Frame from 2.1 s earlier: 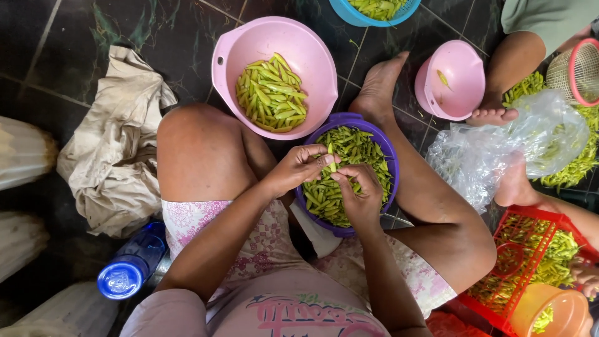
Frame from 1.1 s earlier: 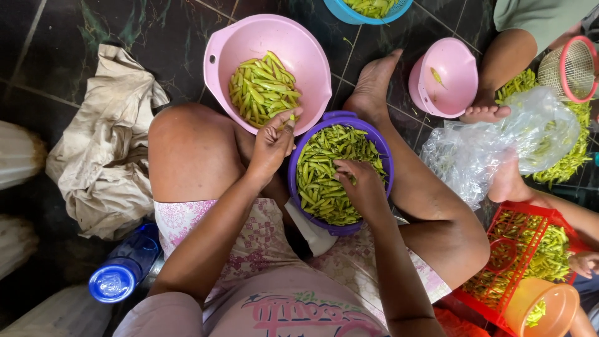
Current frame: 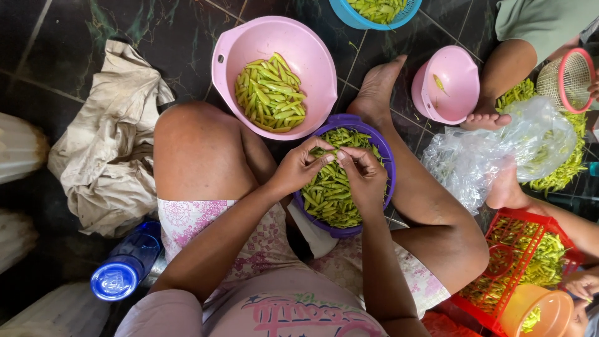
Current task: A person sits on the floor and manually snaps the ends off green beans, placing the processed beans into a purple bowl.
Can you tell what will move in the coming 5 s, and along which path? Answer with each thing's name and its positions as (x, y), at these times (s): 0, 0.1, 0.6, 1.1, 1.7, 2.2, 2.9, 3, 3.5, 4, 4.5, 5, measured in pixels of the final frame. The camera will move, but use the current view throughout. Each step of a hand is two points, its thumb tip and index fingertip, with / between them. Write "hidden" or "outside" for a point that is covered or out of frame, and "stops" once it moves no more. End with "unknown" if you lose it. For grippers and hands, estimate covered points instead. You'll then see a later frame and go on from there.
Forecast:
green bean: (328, 153) (329, 154) (331, 159) (313, 145) (305, 129) hidden hidden hidden hidden hidden hidden hidden
green bean: hidden hidden hidden hidden hidden (368, 165) (326, 154) (327, 155) (328, 160) (311, 132) hidden hidden
green bean: hidden hidden hidden hidden hidden hidden hidden hidden hidden hidden (361, 165) (328, 161)
left hand: (327, 157)/(333, 151) (327, 157)/(332, 152) (329, 160)/(333, 157) (319, 150)/(322, 139) (308, 135)/(302, 130) (299, 137)/(296, 105) (322, 155)/(327, 150) (324, 157)/(329, 153) (324, 161)/(331, 157) (309, 136)/(313, 127) (318, 148)/(321, 120) (328, 159)/(333, 157)
right hand: (343, 154)/(343, 148) (341, 156)/(341, 150) (346, 159)/(342, 159) (361, 162)/(366, 148) (352, 176)/(351, 170) (373, 163)/(372, 150) (339, 160)/(337, 156) (340, 163)/(338, 160) (360, 167)/(360, 162) (344, 177)/(344, 173) (357, 174)/(363, 158) (331, 173)/(328, 171)

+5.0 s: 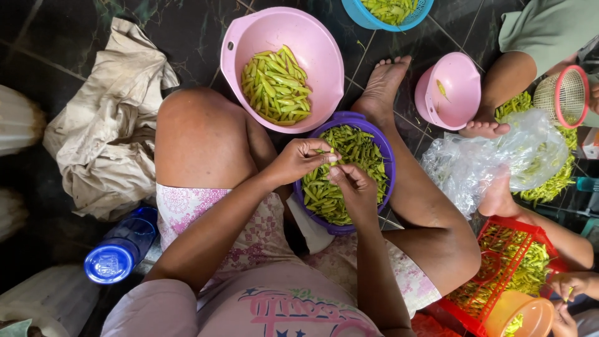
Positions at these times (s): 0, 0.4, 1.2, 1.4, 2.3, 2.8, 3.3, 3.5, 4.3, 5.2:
green bean: (332, 157) (333, 161) (308, 124) hidden hidden hidden hidden hidden hidden hidden
green bean: hidden hidden hidden hidden (334, 157) (337, 161) (354, 161) hidden hidden hidden
left hand: (334, 155)/(338, 154) (335, 155)/(336, 156) (309, 123)/(316, 121) (304, 121)/(306, 100) (332, 160)/(339, 155) (331, 161)/(339, 154) (329, 162)/(329, 159) (323, 152)/(318, 149) (320, 151)/(319, 150) (317, 147)/(321, 143)
right hand: (334, 170)/(331, 168) (338, 178)/(334, 174) (335, 158)/(334, 146) (347, 160)/(343, 149) (348, 159)/(349, 156) (369, 161)/(370, 149) (363, 165)/(365, 156) (383, 137)/(385, 120) (360, 182)/(358, 173) (356, 136)/(355, 126)

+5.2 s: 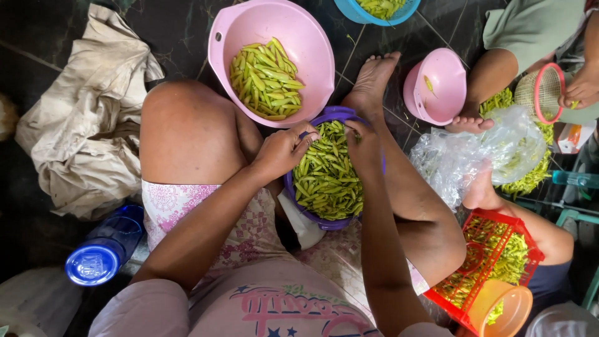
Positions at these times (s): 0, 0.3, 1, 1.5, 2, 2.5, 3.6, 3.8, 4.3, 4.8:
green bean: hidden hidden (354, 163) (331, 153) (322, 153) (320, 153) (297, 114) hidden hidden hidden
green bean: hidden hidden hidden hidden hidden hidden (362, 165) (351, 159) (329, 150) (323, 155)
left hand: (309, 140)/(313, 136) (309, 141)/(315, 136) (309, 146)/(314, 143) (322, 154)/(324, 149) (320, 154)/(322, 149) (317, 156)/(320, 150) (296, 119)/(300, 105) (290, 122)/(281, 84) (320, 149)/(329, 143) (322, 152)/(326, 149)
right hand: (348, 129)/(346, 120) (334, 141)/(335, 130) (359, 161)/(357, 152) (333, 161)/(333, 149) (330, 160)/(331, 147) (331, 162)/(332, 161) (362, 165)/(357, 155) (343, 167)/(345, 149) (333, 159)/(329, 157) (334, 165)/(326, 169)

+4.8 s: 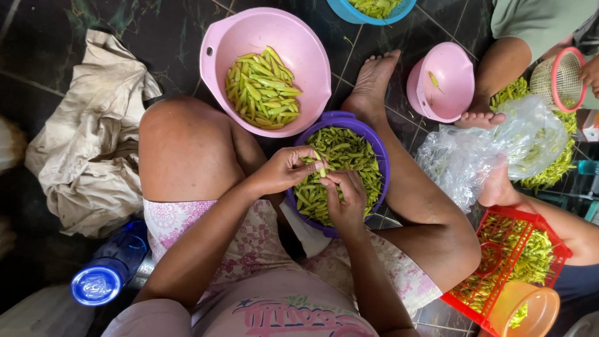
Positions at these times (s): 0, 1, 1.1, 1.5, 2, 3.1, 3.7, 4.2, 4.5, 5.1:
green bean: hidden (355, 142) (326, 154) (321, 155) (308, 139) (283, 113) hidden hidden hidden hidden
left hand: (319, 163)/(323, 158) (315, 148)/(316, 115) (324, 158)/(333, 136) (321, 160)/(331, 156) (309, 144)/(321, 143) (288, 125)/(298, 115) (277, 124)/(271, 97) (286, 133)/(286, 107) (295, 138)/(305, 120) (317, 163)/(331, 156)
right hand: (331, 175)/(323, 180) (356, 154)/(357, 140) (335, 167)/(332, 159) (332, 172)/(327, 176) (340, 185)/(329, 183) (343, 144)/(333, 131) (356, 175)/(351, 167) (351, 149)/(339, 142) (354, 152)/(350, 144) (339, 166)/(338, 160)

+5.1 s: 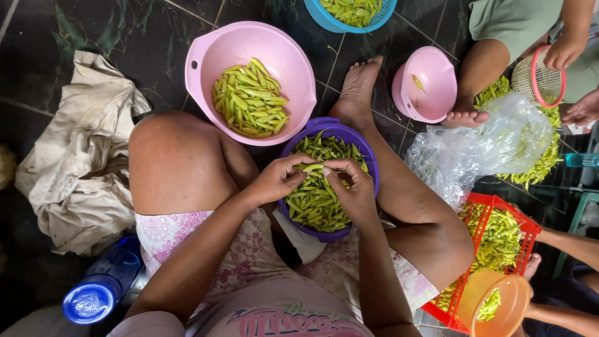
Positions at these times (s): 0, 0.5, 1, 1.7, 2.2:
green bean: (314, 168) (308, 164) (309, 167) (287, 135) hidden
left hand: (307, 169)/(320, 161) (306, 166)/(313, 161) (305, 165)/(309, 163) (286, 142)/(288, 128) (305, 161)/(308, 132)
right hand: (329, 171)/(327, 165) (325, 169)/(320, 163) (330, 168)/(327, 165) (331, 161)/(326, 150) (334, 172)/(334, 165)

